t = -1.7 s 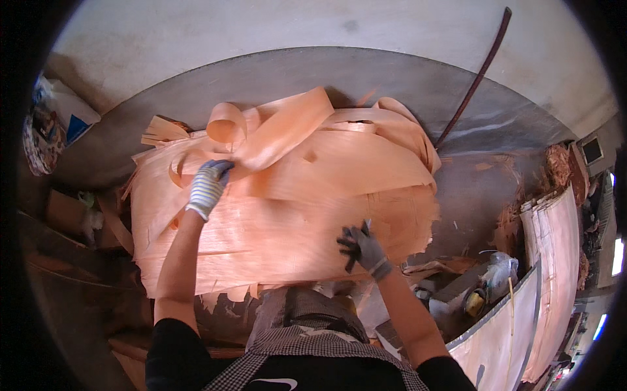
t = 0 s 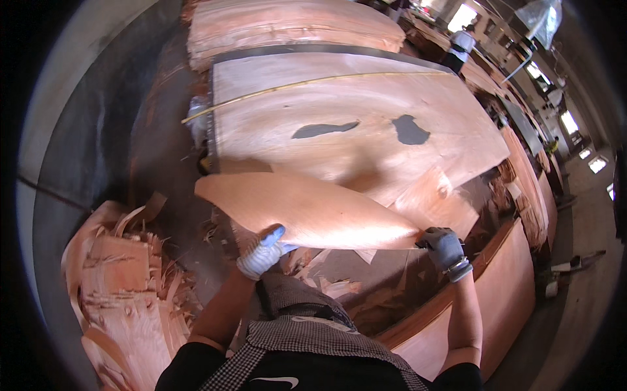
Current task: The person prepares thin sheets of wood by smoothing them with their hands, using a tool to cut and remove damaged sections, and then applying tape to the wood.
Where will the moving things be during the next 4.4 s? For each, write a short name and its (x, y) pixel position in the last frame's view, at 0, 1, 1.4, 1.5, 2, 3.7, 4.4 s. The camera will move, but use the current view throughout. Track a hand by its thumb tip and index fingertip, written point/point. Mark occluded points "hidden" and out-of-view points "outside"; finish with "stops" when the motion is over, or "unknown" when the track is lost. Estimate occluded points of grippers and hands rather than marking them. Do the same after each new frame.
long veneer strip with a knot: (313, 210) (359, 139) (363, 129) (368, 129) (360, 134) (359, 159) (335, 160)
black utility knife: (423, 243) (414, 151) (419, 169) (422, 171) (419, 165) (392, 137) (370, 137)
left hand: (279, 225)/(294, 218) (324, 130)/(309, 126) (357, 169)/(351, 149) (355, 168)/(350, 148) (350, 160)/(346, 152) (303, 162)/(297, 159) (306, 153)/(302, 152)
right hand: (424, 243)/(420, 239) (415, 150)/(416, 143) (416, 169)/(413, 165) (417, 170)/(415, 165) (419, 153)/(417, 151) (393, 140)/(389, 137) (370, 139)/(369, 136)

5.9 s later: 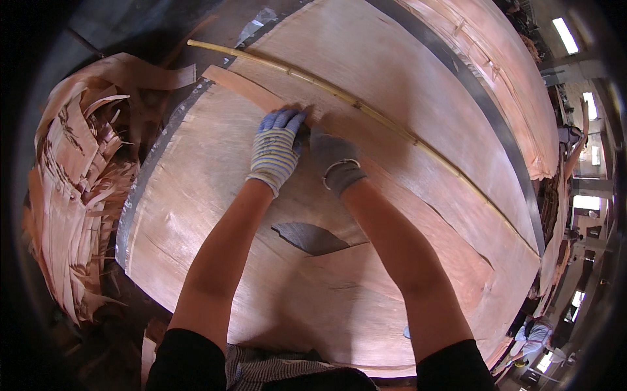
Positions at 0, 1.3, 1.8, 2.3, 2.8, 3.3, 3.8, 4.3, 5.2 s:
long veneer strip with a knot: (382, 210) (370, 200) (380, 194) (373, 245) (421, 299) (433, 357) (447, 323) (466, 292) (475, 282)
black utility knife: (307, 132) (405, 220) (431, 222) (391, 274) (458, 309) (454, 385) (481, 339) (500, 294) (475, 284)
left hand: (298, 135)/(302, 111) (314, 151)/(306, 113) (316, 162)/(325, 152) (225, 192)/(225, 170) (353, 371)/(372, 372) (419, 385)/(430, 383) (466, 306)/(468, 298) (483, 291)/(492, 284) (481, 267)/(489, 257)
right hand: (314, 144)/(319, 141) (408, 224)/(410, 218) (431, 231)/(436, 228) (395, 278)/(398, 277) (455, 313)/(464, 305) (457, 386)/(460, 382) (482, 338)/(481, 336) (501, 293)/(500, 293) (476, 286)/(475, 282)

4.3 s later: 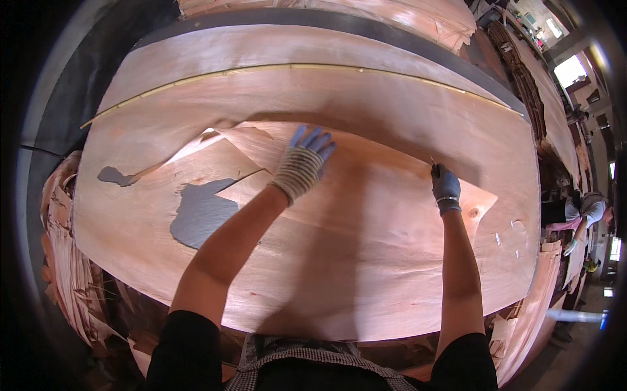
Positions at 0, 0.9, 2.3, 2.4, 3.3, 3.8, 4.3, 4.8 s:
long veneer strip with a knot: (353, 191) (350, 171) (366, 180) (364, 175) (359, 205) (339, 269) stops
black utility knife: (435, 170) (330, 167) (411, 147) (410, 150) (402, 233) (561, 336) (607, 217) (371, 214)
white tape strip: (573, 316) (573, 316) (573, 316) (573, 316) (573, 316) (573, 316) (568, 159) (353, 177)
left hand: (322, 163)/(331, 145) (294, 135)/(289, 114) (337, 156)/(337, 147) (337, 156)/(336, 148) (327, 171)/(327, 150) (571, 321)/(576, 274) unknown
right hand: (433, 167)/(436, 169) (331, 167)/(334, 165) (412, 156)/(415, 147) (408, 159)/(411, 148) (403, 234)/(407, 232) unknown

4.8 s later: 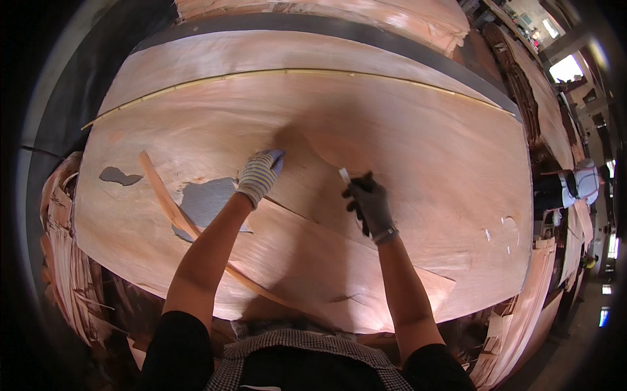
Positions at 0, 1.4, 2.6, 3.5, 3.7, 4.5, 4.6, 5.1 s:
black utility knife: (361, 210) (382, 163) hidden (308, 294) (193, 256) (143, 149) (151, 141) (128, 134)
white tape strip: (345, 177) (368, 163) hidden (253, 256) (135, 195) (134, 142) (136, 141) (123, 136)
left hand: (280, 159)/(281, 152) (359, 172)/(369, 155) (369, 262)/(391, 233) (231, 274)/(240, 248) (138, 198)/(140, 188) (133, 149)/(137, 139) (131, 148)/(136, 140) (113, 138)/(115, 130)
right hand: (353, 184)/(350, 185) (372, 161)/(372, 168) unknown

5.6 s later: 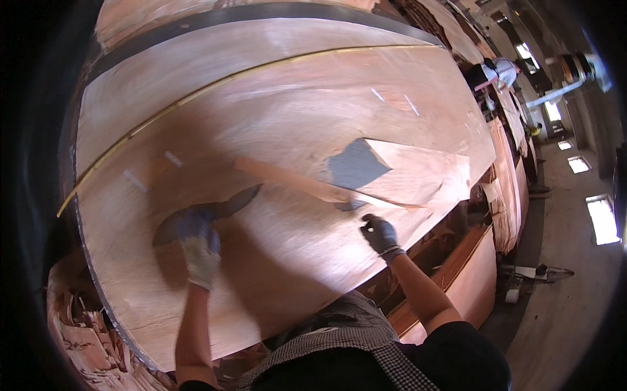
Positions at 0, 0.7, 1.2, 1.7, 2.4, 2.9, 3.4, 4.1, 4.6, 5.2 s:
long veneer strip with a knot: (411, 176) (415, 182) (389, 172) (369, 154) outside outside hidden hidden hidden hidden
black utility knife: (370, 227) (413, 182) hidden hidden outside hidden hidden hidden hidden hidden
left hand: (211, 233)/(206, 216) (401, 236)/(397, 224) (369, 301)/(363, 295) (332, 328)/(323, 322) outside/(240, 381) outside unknown
right hand: (362, 229)/(364, 220) (411, 184)/(412, 176) (386, 153)/(379, 140) (392, 136)/(392, 129) outside unknown

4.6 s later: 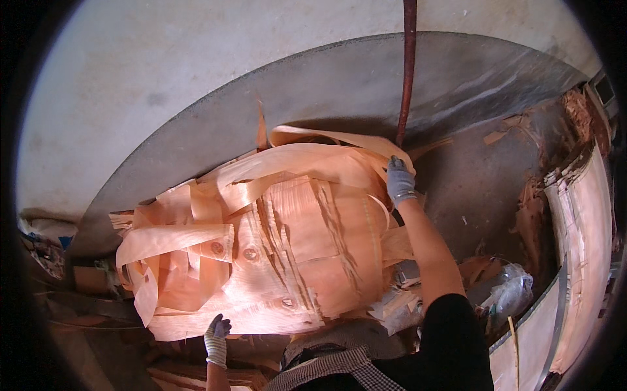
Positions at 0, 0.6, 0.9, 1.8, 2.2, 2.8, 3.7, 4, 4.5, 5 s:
black utility knife: hidden hidden hidden (324, 187) (356, 287) (289, 279) (361, 293) (334, 271) (367, 317) (345, 314)
wide curled veneer strip: (323, 156) (318, 202) (280, 201) (236, 158) (280, 181) stops
bunch of knotted veneer sheets: (255, 298) (255, 298) (255, 298) (255, 298) (255, 298) (234, 300) (216, 239) (227, 295) (204, 244) (204, 239)
plain rectangular veneer sheet: hidden hidden hidden hidden hidden hidden (288, 286) (288, 304) (268, 223) (265, 224)
left hand: (220, 321)/(220, 314) (241, 244)/(256, 225) (152, 228)/(152, 209) (122, 185)/(147, 185) (161, 246)/(179, 258) (263, 346)/(261, 333) (224, 293)/(204, 272) (260, 342)/(258, 327) (248, 298)/(239, 274) (242, 306)/(236, 287)
right hand: (390, 169)/(393, 157) (275, 273)/(267, 256) (324, 279)/(322, 269) (301, 168)/(301, 151) (336, 270)/(336, 271) (266, 265)/(274, 267) (346, 281)/(353, 281) (315, 254)/(322, 256) (355, 292)/(354, 296) (348, 295)/(349, 289)

